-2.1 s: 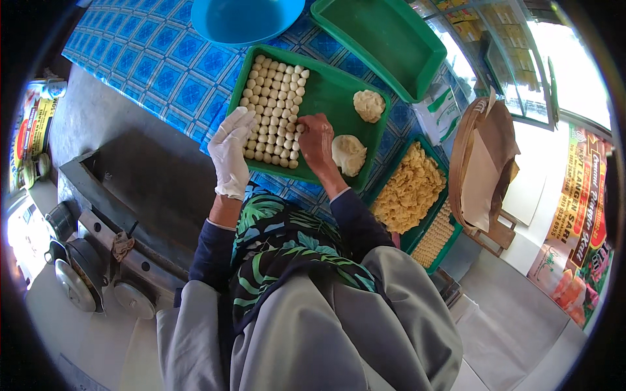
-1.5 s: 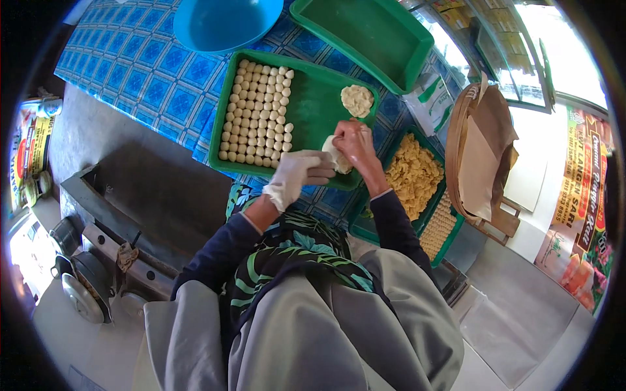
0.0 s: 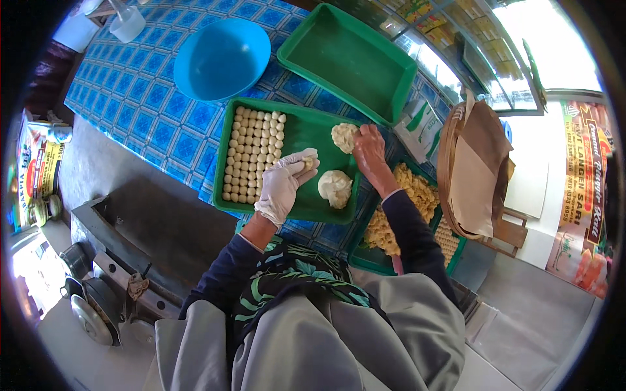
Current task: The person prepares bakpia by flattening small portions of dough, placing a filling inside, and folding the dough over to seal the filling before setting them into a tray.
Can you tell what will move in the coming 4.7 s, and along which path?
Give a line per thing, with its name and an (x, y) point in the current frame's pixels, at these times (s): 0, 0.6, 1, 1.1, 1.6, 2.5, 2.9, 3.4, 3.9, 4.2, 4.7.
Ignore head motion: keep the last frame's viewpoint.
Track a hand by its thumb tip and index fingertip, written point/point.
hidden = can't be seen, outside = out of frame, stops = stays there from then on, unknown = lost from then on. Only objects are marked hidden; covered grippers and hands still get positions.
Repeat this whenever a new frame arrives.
left hand: (303, 160)/(310, 151) (306, 156)/(311, 151) (308, 156)/(313, 149) (307, 156)/(312, 150) (298, 154)/(300, 147) (314, 157)/(318, 150) (314, 162)/(315, 160) (310, 159)/(313, 153) (308, 160)/(310, 156) (307, 162)/(313, 160) (313, 176)/(310, 144)
right hand: (360, 143)/(359, 139) (324, 158)/(321, 150) (318, 164)/(317, 158) (322, 161)/(323, 154) (351, 157)/(345, 153) (328, 158)/(326, 152) (321, 163)/(319, 160) (319, 162)/(321, 157) (320, 160)/(320, 152) (316, 170)/(314, 158) (320, 159)/(317, 152)

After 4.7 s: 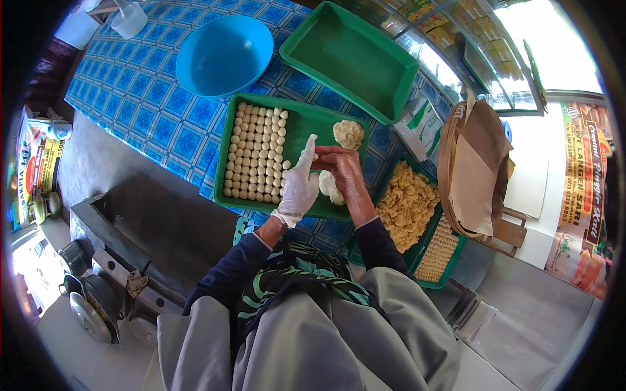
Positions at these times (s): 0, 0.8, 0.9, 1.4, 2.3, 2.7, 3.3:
small pale bakpia dough ball: (315, 156) (312, 156) (310, 153) (308, 158) (284, 157) stops
left hand: (314, 173)/(311, 140) (305, 153)/(311, 149) (304, 151)/(310, 146) (304, 150)/(307, 150) (210, 149)/(223, 144) (214, 148)/(226, 141) (235, 149)/(246, 143)
right hand: (320, 155)/(317, 148) (347, 139)/(347, 135) (350, 138)/(350, 134) (313, 156)/(310, 149) (292, 154)/(287, 150) (296, 161)/(293, 146) (302, 161)/(295, 150)

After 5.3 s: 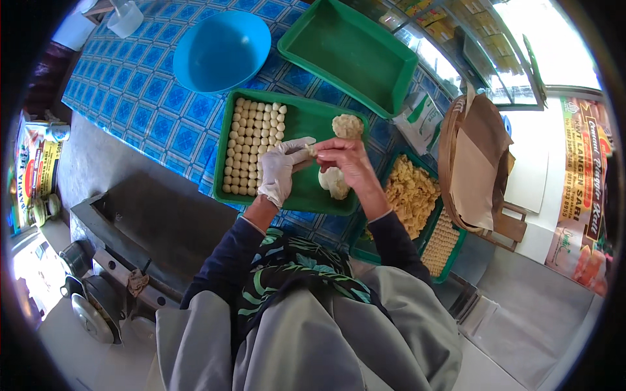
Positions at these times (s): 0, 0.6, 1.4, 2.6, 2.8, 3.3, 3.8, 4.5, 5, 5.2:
small pale bakpia dough ball: (312, 150) (313, 156) (308, 151) (293, 155) (299, 153) (300, 153) (309, 162) (305, 158) (292, 148) (293, 143)
left hand: (305, 149)/(308, 143) (309, 155)/(311, 149) (301, 152)/(303, 143) (287, 154)/(295, 146) (293, 153)/(298, 144) (297, 154)/(299, 145) (302, 163)/(306, 157) (302, 171)/(301, 148) (287, 166)/(277, 138) (246, 154)/(239, 134)
right hand: (324, 149)/(321, 146) (317, 155)/(316, 152) (319, 149)/(316, 142) (350, 155)/(351, 151) (350, 137)/(354, 134) (321, 152)/(319, 148) (310, 164)/(311, 160) (307, 155)/(306, 149) (296, 147)/(293, 138) (297, 144)/(293, 135)

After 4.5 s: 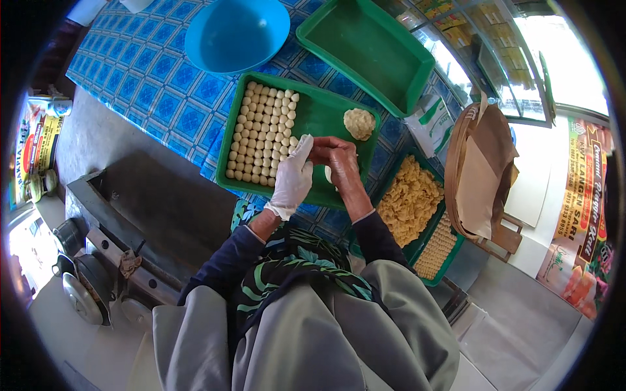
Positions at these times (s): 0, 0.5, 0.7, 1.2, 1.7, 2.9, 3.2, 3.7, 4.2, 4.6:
small pale bakpia dough ball: (311, 150) (297, 138) (299, 133) stops
small pale bakpia dough ball: hidden hidden hidden hidden hidden (323, 152) (312, 158) (319, 148) (266, 116) (257, 98)
left hand: (306, 162)/(307, 138) (292, 156)/(283, 126) (251, 141)/(245, 120) (250, 152)/(254, 136) (348, 166)/(355, 172) (314, 151)/(320, 140) (303, 159)/(312, 150) (313, 151)/(317, 144) (259, 117)/(258, 106) (248, 98)/(254, 91)
right hand: (313, 146)/(312, 140) (302, 137)/(299, 128) (303, 134)/(299, 124) (318, 138)/(316, 131) (356, 160)/(354, 154) (355, 133)/(355, 127) (353, 129)/(352, 121) (322, 154)/(323, 148) (347, 149)/(343, 140) (349, 153)/(345, 145)

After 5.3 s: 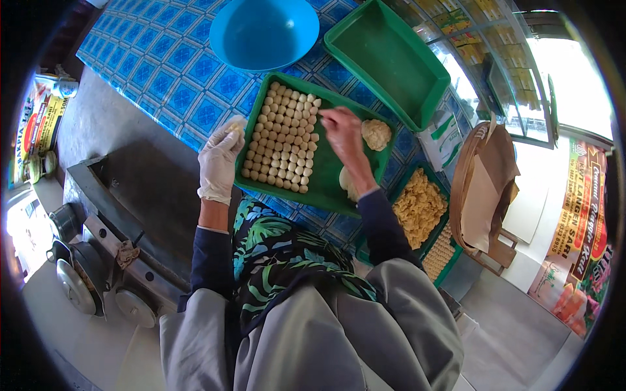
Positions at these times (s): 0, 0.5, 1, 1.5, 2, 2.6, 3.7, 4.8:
small pale bakpia dough ball: (236, 126) (345, 166) (360, 170) (352, 168) (349, 167) (349, 167) (317, 128) (316, 127)
left hand: (233, 131)/(237, 120) (339, 165)/(343, 163) (349, 171)/(352, 163) (347, 172)/(350, 165) (341, 168)/(342, 158) (336, 161)/(340, 158) (269, 137)/(261, 119) (355, 172)/(362, 172)
right hand: (329, 121)/(325, 117) (363, 170)/(365, 166) (374, 177)/(373, 170) (352, 171)/(352, 166) (348, 170)/(350, 165) (347, 164)/(346, 156) (325, 129)/(321, 120) (390, 189)/(387, 184)

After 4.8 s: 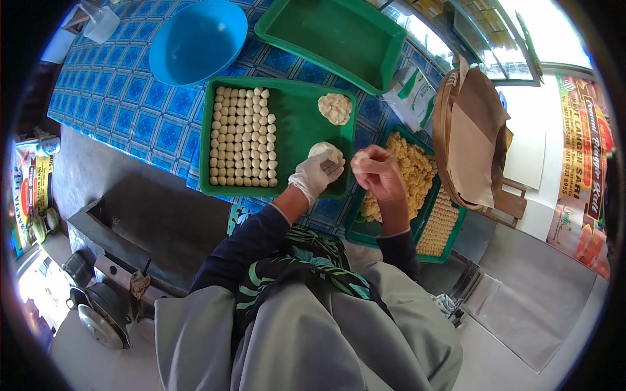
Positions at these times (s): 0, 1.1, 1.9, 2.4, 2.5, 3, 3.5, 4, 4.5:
small pale bakpia dough ball: (359, 161) (289, 125) (305, 136) (301, 133) (305, 133) (290, 141) (301, 137) (288, 133) (280, 103)
left hand: (327, 153)/(335, 152) (284, 126)/(289, 119) (301, 136)/(303, 131) (300, 138)/(295, 122) (299, 142)/(295, 122) (287, 134)/(292, 134) (295, 142)/(295, 124) (281, 149)/(277, 122) (226, 142)/(225, 121)
right hand: (357, 162)/(354, 157) (320, 115)/(318, 111) (308, 139)/(308, 135) (306, 133)/(308, 129) (306, 130)/(307, 127) (294, 143)/(294, 131) (305, 132)/(304, 129) (295, 132)/(291, 124) (286, 110)/(278, 100)

